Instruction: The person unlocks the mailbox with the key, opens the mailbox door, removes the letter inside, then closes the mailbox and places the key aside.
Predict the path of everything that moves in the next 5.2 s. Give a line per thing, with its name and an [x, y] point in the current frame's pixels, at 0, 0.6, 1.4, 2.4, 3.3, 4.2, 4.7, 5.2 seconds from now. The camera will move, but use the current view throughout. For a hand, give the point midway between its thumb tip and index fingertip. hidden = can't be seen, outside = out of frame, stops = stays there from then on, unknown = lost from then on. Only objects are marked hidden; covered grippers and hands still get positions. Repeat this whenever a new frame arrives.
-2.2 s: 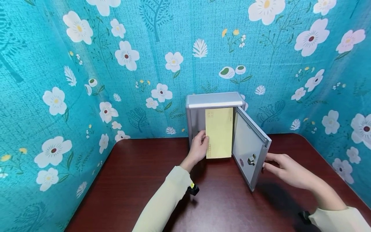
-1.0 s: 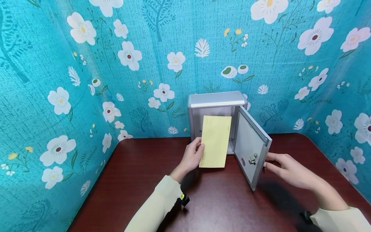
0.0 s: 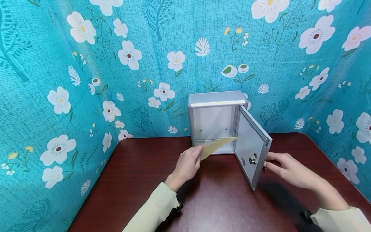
yellow envelope: [215, 146] [213, 157] [213, 165] [216, 168] stops
silver mailbox door with red characters: [252, 146] [251, 147] [251, 147] [250, 147] [249, 147] [241, 146] [237, 146] [233, 145]
black-headed keys: [264, 167] [264, 167] [264, 167] [263, 166] [260, 166] [248, 164] [241, 164] [234, 163]
left hand: [207, 150] [208, 160] [210, 174] [215, 178] [214, 180] [206, 150] [194, 129] [194, 126]
right hand: [262, 159] [261, 159] [261, 159] [261, 159] [258, 161] [248, 165] [241, 165] [235, 163]

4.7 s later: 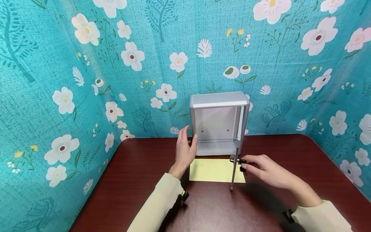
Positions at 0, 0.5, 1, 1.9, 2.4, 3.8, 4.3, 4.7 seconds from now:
silver mailbox door with red characters: [238, 147] [234, 145] [228, 143] [224, 139] [222, 138] [220, 135] stops
black-headed keys: [243, 164] [235, 163] [226, 160] [219, 155] [215, 154] [209, 146] [207, 144] [206, 142]
right hand: [243, 166] [236, 164] [226, 162] [220, 159] [217, 156] [210, 150] [209, 148] [208, 146]

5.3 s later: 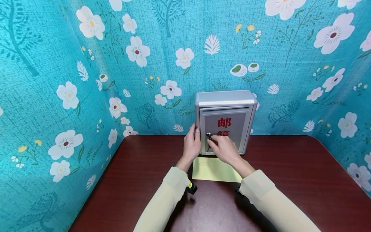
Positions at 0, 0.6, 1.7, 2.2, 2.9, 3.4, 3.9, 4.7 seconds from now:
right hand: [212, 143] [211, 140] stops

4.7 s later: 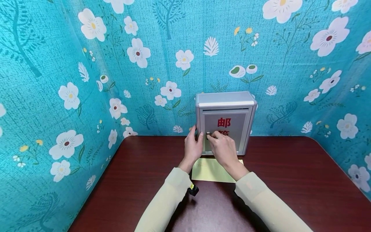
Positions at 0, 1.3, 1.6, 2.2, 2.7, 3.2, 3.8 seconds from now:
black-headed keys: [209, 135] [210, 135] [210, 137] [216, 141] [234, 147] [248, 160] [249, 166]
right hand: [212, 138] [213, 140] [213, 140] [220, 143] [238, 149] [252, 162] [253, 168]

